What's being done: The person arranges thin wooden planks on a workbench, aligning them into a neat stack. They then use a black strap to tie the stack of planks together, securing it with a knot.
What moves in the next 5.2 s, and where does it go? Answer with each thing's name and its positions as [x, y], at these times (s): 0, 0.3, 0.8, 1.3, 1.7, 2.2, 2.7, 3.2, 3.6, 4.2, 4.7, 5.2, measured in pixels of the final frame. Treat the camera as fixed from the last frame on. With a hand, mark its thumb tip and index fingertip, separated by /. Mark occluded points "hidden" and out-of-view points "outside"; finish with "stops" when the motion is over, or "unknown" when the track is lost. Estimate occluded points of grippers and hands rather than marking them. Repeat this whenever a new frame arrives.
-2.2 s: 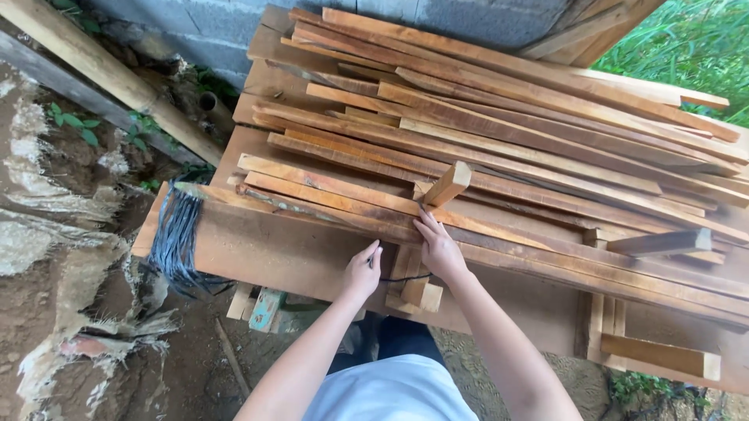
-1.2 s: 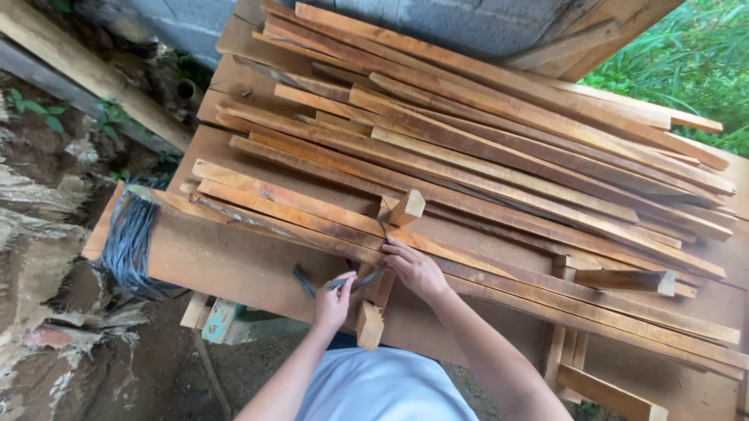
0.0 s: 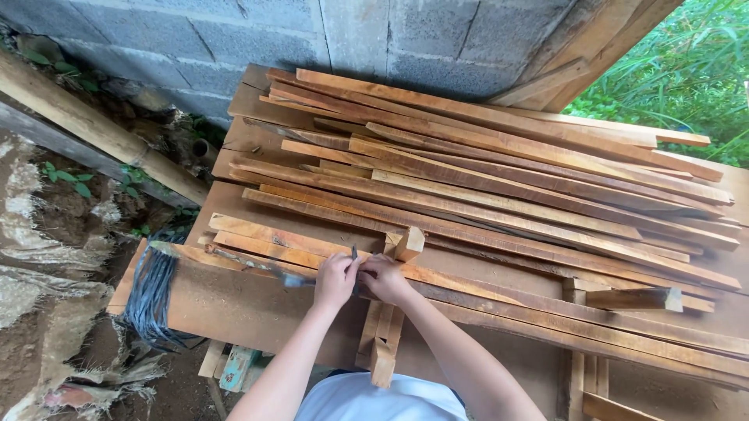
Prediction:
black plastic strap: [355, 276] [357, 273] [361, 267] [358, 264] [357, 264] [357, 264] [366, 271] [361, 268] [363, 273] [361, 274] [367, 265] [361, 275]
left hand: [363, 257]/[354, 273] [366, 248]/[355, 265] [365, 252]/[364, 249] [360, 252]/[361, 252] [359, 250]/[359, 248] [356, 248]/[359, 248] [364, 259]/[365, 278] [359, 277]/[360, 298] [362, 280]/[362, 300] [363, 228]/[350, 236] [364, 265]/[364, 277] [362, 285]/[364, 300]
right hand: [357, 276]/[357, 272] [358, 271]/[359, 268] [367, 236]/[363, 242] [370, 250]/[360, 244] [370, 251]/[370, 237] [363, 255]/[358, 246] [372, 234]/[365, 246] [368, 239]/[371, 245] [368, 249]/[372, 253] [367, 245]/[371, 252] [369, 260]/[374, 255] [368, 241]/[371, 251]

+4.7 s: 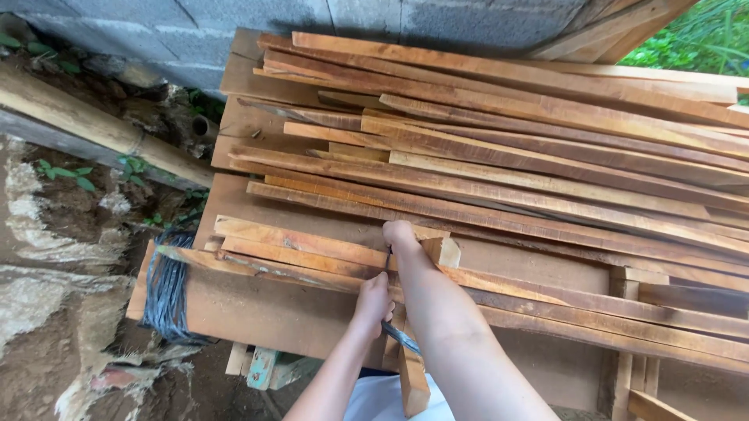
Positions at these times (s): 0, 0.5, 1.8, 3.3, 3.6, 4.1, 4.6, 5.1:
black plastic strap: [387, 264] [382, 275] [388, 275] [382, 278] [380, 273] [379, 245] [386, 240] [389, 239]
left hand: [386, 274]/[387, 288] [384, 293]/[387, 309] [386, 291]/[386, 312] [384, 286]/[387, 310] [369, 288]/[377, 302] [370, 209]/[372, 208] [380, 251]/[380, 242] [382, 245]/[380, 245]
right hand: [388, 252]/[393, 246] [387, 234]/[390, 243] [387, 229]/[386, 237] [376, 247]/[385, 253] [385, 233]/[380, 235] [375, 241]/[378, 247] [387, 235]/[387, 248] [389, 239]/[395, 230]

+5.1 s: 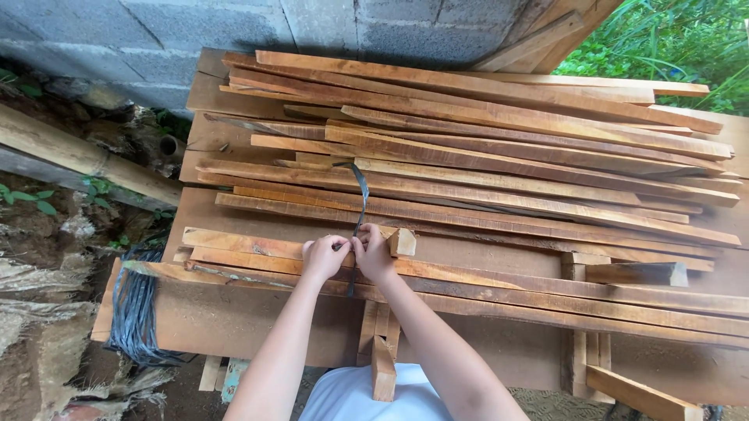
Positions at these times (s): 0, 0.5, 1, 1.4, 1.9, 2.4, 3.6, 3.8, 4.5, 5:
black plastic strap: [356, 239] [354, 243] [352, 248] [354, 250] [355, 249] [353, 253] [353, 257] [353, 259] [352, 235] [351, 246]
left hand: [350, 245]/[348, 246] [348, 247]/[349, 245] [345, 243]/[347, 242] [345, 245]/[346, 243] [353, 233]/[351, 236] [345, 223]/[349, 226] [354, 228]/[356, 230] [354, 231]/[356, 233] [354, 244]/[349, 244] [353, 251]/[350, 249]
right hand: [356, 238]/[362, 229] [360, 247]/[351, 243] [357, 248]/[350, 238] [356, 247]/[346, 239] [361, 247]/[353, 245] [364, 265]/[358, 264] [357, 264]/[366, 275] [360, 275]/[368, 282] [359, 222]/[349, 230] [351, 217]/[344, 223]

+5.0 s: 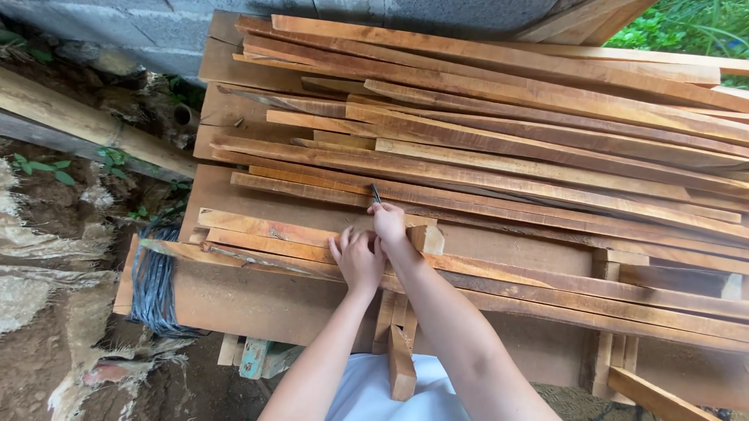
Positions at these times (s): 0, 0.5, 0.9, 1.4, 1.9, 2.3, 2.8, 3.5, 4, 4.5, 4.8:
stack of thin wooden planks: [480, 285] [479, 286] [487, 286] [479, 277] [468, 266] stops
black plastic strap: hidden hidden hidden hidden hidden hidden hidden [119, 283] [124, 278] [283, 308] [399, 322]
left hand: [380, 242]/[376, 240] [372, 249]/[374, 238] [384, 301]/[372, 253] [380, 291]/[370, 252] [361, 302]/[355, 284] [216, 322]/[221, 315] [112, 299]/[112, 294] [107, 290]/[113, 287] [122, 297]/[136, 309] [230, 292]/[244, 292] [347, 309]/[350, 309]
right hand: [377, 205]/[369, 211] [366, 213]/[375, 194] [391, 305]/[396, 266] [396, 301]/[394, 264] [384, 286]/[389, 268] [233, 299]/[239, 289] [132, 282]/[137, 275] [116, 272]/[126, 274] [88, 235]/[99, 240] [247, 271]/[251, 273] [387, 300]/[381, 298]

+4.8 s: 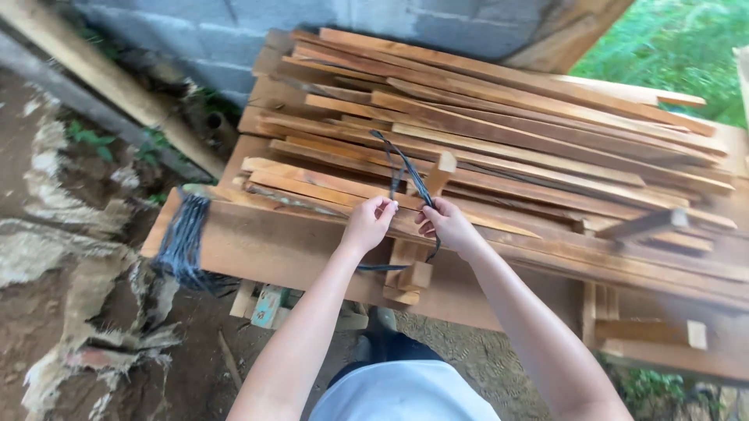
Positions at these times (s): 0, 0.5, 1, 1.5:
black plastic strap: [434, 228] [536, 242] [565, 234] [564, 229]
left hand: [395, 206]/[395, 210] [513, 234]/[508, 234] [543, 269]/[544, 221] [540, 271]/[546, 223]
right hand: [426, 206]/[420, 209] [533, 244]/[524, 244] [566, 244]/[566, 227] [562, 234]/[565, 228]

